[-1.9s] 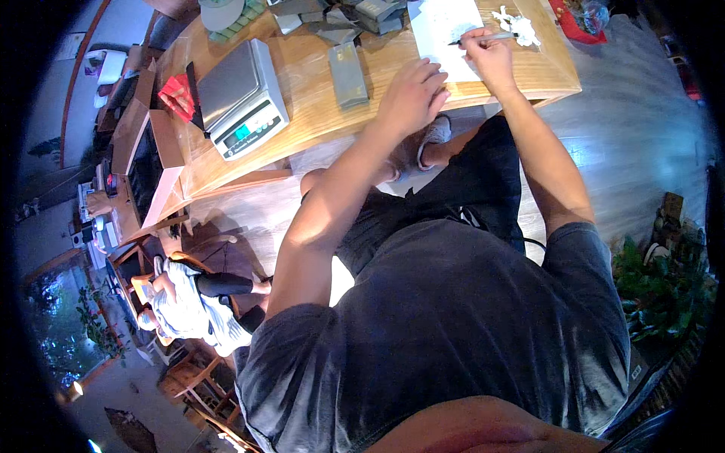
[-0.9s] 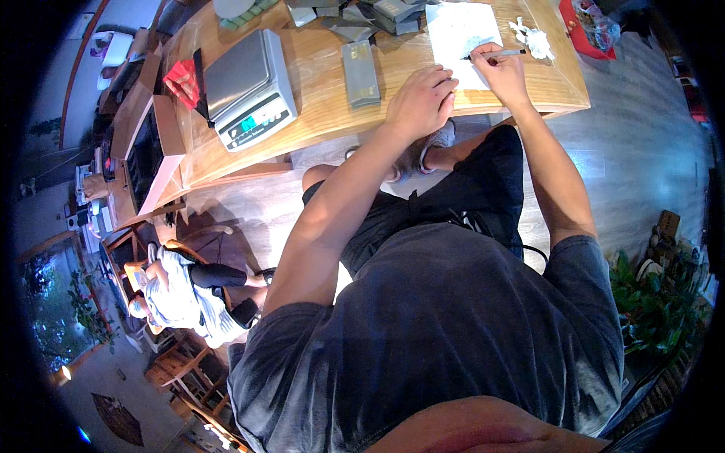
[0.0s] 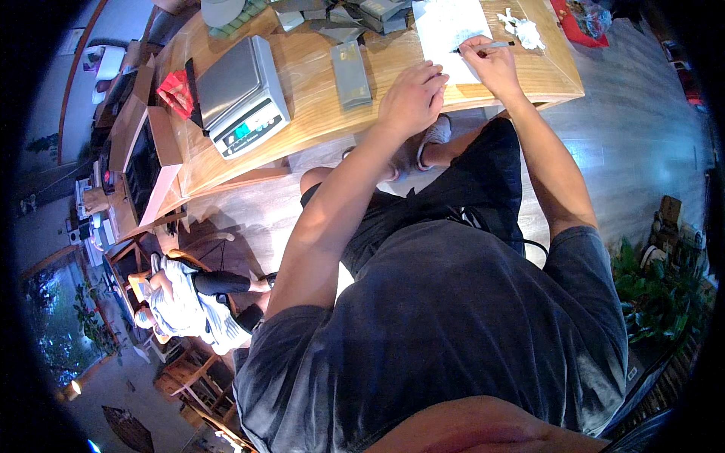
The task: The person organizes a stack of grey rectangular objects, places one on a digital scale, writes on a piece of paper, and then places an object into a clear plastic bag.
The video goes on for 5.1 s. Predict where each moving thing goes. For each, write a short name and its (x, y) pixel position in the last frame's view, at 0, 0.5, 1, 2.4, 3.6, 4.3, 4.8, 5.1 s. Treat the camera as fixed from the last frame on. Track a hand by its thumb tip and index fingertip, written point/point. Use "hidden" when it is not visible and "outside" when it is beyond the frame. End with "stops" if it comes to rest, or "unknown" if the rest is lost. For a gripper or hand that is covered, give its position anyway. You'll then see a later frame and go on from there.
grey pouch: (350, 75) (350, 75) (350, 75) (350, 75) (297, 65) (220, 81) stops
left hand: (443, 90)/(445, 79) (442, 90)/(446, 79) (442, 91)/(447, 79) (441, 90)/(446, 79) (312, 86)/(285, 64) (422, 97)/(420, 70) (440, 78)/(435, 63) (435, 80)/(435, 65)
right hand: (461, 47)/(464, 47) (461, 49)/(463, 50) (460, 50)/(462, 50) (462, 50)/(464, 49) (470, 46)/(470, 46) (471, 46)/(473, 46) (474, 46)/(476, 47) (476, 41)/(476, 44)

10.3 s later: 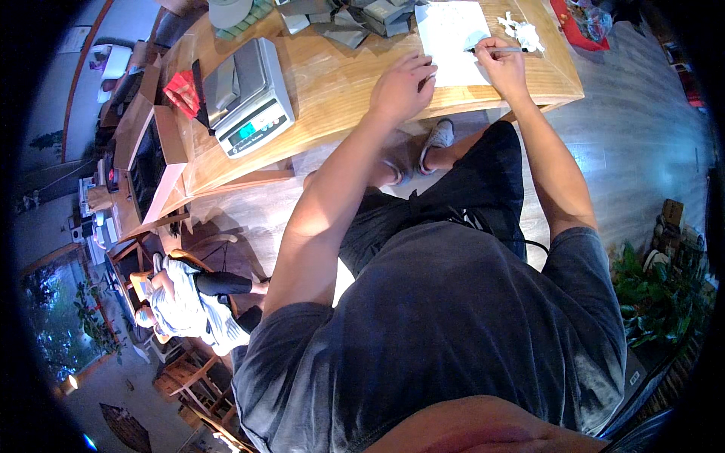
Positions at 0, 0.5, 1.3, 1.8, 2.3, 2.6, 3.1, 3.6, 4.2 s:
grey pouch: (227, 82) (227, 82) (201, 92) (201, 101) (202, 101) (203, 100) (203, 100) hidden hidden
grey pouch: hidden hidden hidden hidden hidden hidden outside outside (208, 92)
left hand: (433, 80)/(434, 68) (373, 74)/(372, 60) (212, 98)/(197, 99) (196, 105)/(190, 105) (236, 37)/(218, 32) outside outside outside (213, 72)/(207, 84)
right hand: (476, 47)/(478, 49) (475, 47)/(474, 46) (474, 44)/(473, 39) (474, 43)/(472, 40) (475, 42)/(471, 40) (468, 40)/(465, 38) (468, 43)/(464, 42) (470, 44)/(468, 43) (478, 45)/(475, 43)

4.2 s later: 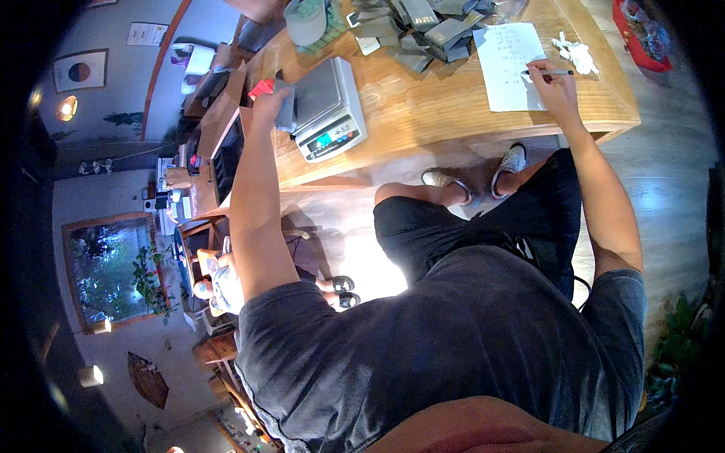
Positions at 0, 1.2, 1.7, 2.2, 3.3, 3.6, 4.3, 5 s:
grey pouch: hidden hidden (409, 3) outside (281, 112) (281, 112) hidden hidden
grey pouch: (449, 33) (449, 33) (449, 33) (449, 33) (449, 33) (455, 21) (309, 60) (289, 102)
left hand: (289, 88)/(284, 98) (381, 26)/(354, 13) (420, 20)/(387, 6) outside (453, 42)/(432, 4) (454, 42)/(433, 11) (311, 69)/(298, 75) (297, 96)/(255, 86)

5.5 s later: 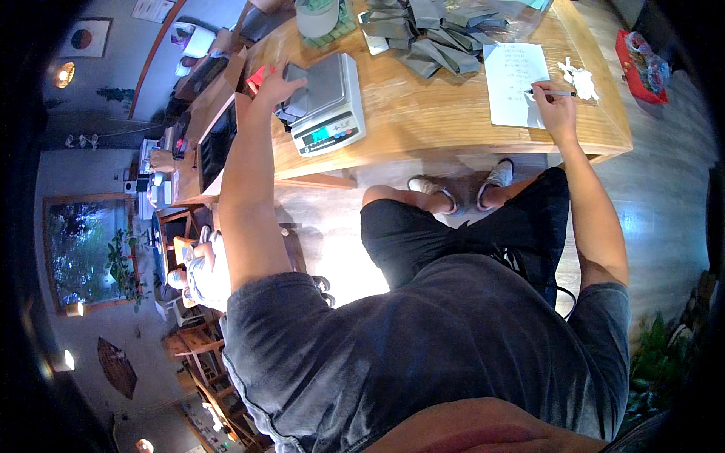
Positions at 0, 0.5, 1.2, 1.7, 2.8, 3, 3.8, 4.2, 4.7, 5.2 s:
grey pouch: hidden hidden hidden (445, 52) (302, 83) stops
left hand: (306, 83)/(282, 56) (298, 79)/(283, 66) (362, 50)/(344, 19) (444, 65)/(452, 51) (307, 71)/(288, 68) (309, 65)/(288, 59) (312, 65)/(302, 50) (268, 24)/(260, 23) (438, 69)/(419, 40) (445, 75)/(404, 43)

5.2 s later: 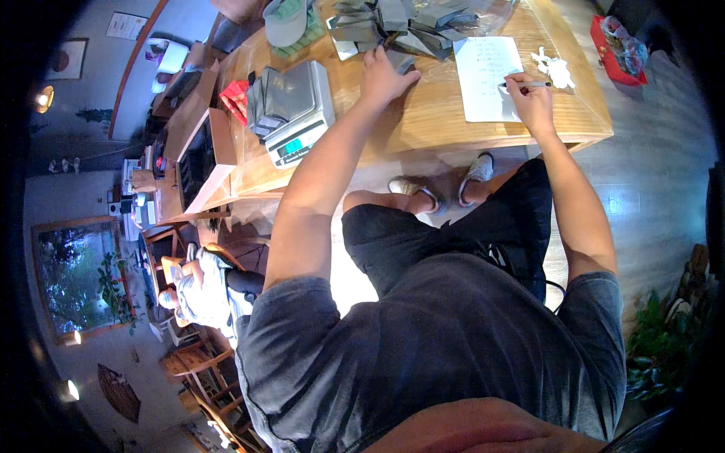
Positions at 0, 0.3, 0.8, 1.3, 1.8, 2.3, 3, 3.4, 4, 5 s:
grey pouch: hidden hidden (373, 33) (371, 27) (327, 29) (280, 86) (294, 90) (294, 90) hidden hidden
grey pouch: hidden hidden hidden hidden hidden hidden hidden (300, 26) (366, 18) (397, 12)
left hand: (419, 74)/(377, 45) (383, 39)/(360, 26) (361, 38)/(368, 20) (363, 40)/(378, 30) (322, 18)/(304, 9) (284, 70)/(271, 55) (288, 72)/(279, 55) (310, 43)/(295, 22) (359, 27)/(364, 9) (394, 6)/outside

